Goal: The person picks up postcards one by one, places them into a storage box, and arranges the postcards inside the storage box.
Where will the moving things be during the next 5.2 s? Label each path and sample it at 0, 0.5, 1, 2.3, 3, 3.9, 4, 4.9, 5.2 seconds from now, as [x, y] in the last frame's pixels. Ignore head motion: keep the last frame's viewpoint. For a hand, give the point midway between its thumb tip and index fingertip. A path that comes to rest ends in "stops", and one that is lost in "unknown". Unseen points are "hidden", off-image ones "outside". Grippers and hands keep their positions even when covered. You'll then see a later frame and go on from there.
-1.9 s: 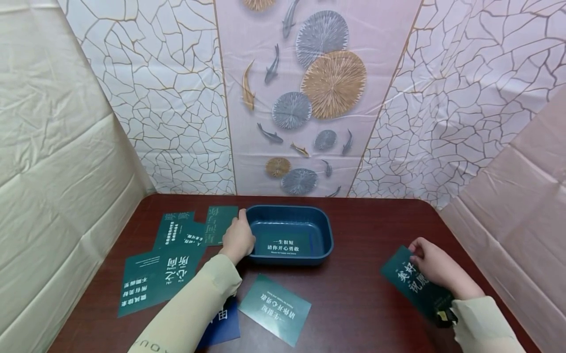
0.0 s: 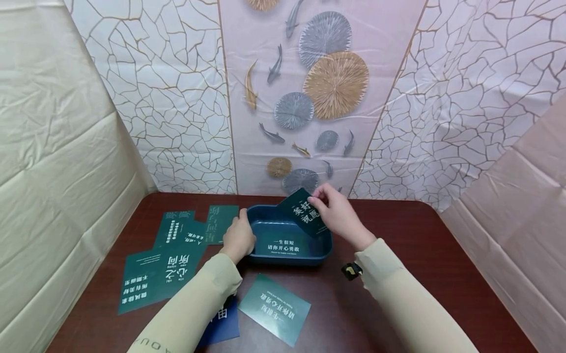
dark green postcard with four large white characters (美好祝愿): [306, 212] [292, 229] [294, 237] [283, 244] [283, 246] [283, 247] [283, 247] [284, 249] [289, 249]
right hand: [317, 199] [294, 213] [294, 223] [284, 233] [283, 233] [285, 239] [285, 239] [287, 240] [298, 223]

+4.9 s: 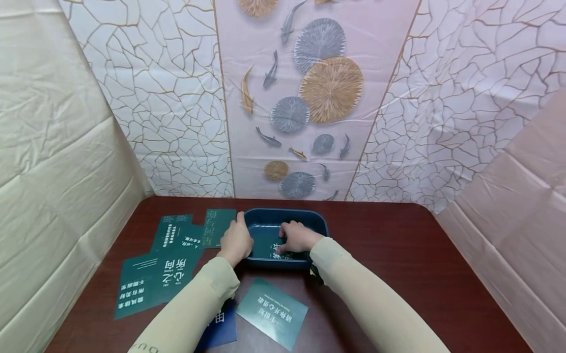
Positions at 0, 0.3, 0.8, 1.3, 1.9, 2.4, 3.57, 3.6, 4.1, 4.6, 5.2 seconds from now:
green postcard with two lines of white text (一生很短): [272, 314] [272, 314] [272, 314] [272, 314] [276, 315] [275, 314] [274, 315] [274, 315] [269, 310] [275, 291] [272, 227]
left hand: [253, 223] [253, 223] [250, 218] [262, 237] [279, 304] [273, 304] [271, 303] [270, 302] [269, 296] [271, 273] [266, 218]
right hand: [284, 243] [295, 225] [325, 219] [324, 227] stops

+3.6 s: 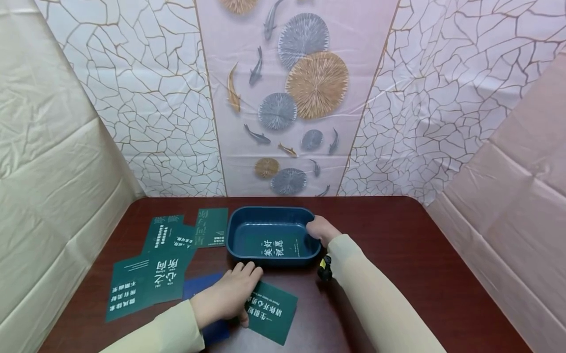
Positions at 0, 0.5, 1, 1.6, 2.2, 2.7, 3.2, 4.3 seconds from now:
green postcard with two lines of white text (一生很短): [266, 311] [261, 307] [267, 288] [263, 224] [272, 236] [276, 241] stops
left hand: [262, 298] [260, 292] [261, 270] [256, 216] [267, 225] [268, 230] [270, 235] [272, 244]

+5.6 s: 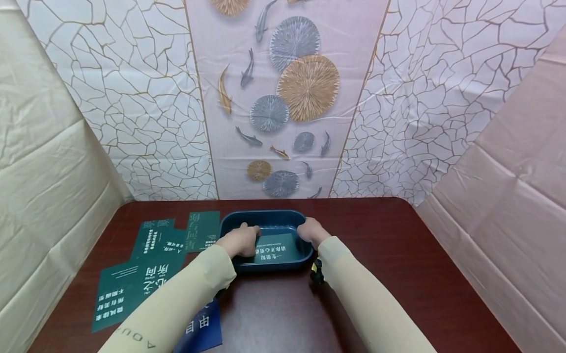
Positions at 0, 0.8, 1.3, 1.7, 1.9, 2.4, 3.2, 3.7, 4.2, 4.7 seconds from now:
left hand: [265, 241] [266, 243] [267, 232] [229, 206] [214, 211] [204, 229] [206, 235] stops

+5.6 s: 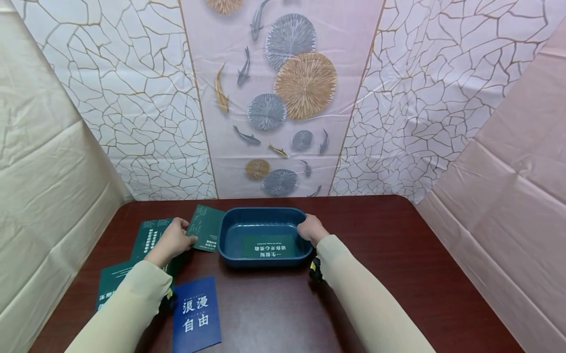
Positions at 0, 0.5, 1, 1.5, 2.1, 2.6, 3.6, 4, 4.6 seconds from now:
green postcard with pale outlined characters: [204, 228] [194, 210] [205, 185] [253, 213] [261, 231] [269, 239] [270, 245] stops
left hand: [200, 230] [184, 209] [194, 191] [243, 205] [255, 220] [258, 228] [262, 237] stops

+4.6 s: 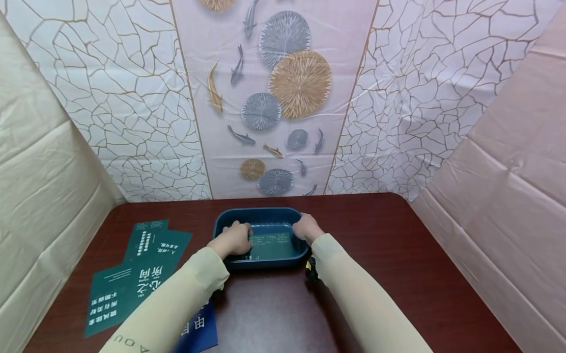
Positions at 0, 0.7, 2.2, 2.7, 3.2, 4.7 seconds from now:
left hand: [259, 240] [259, 242] [248, 226] [215, 243] [208, 285] [203, 290]

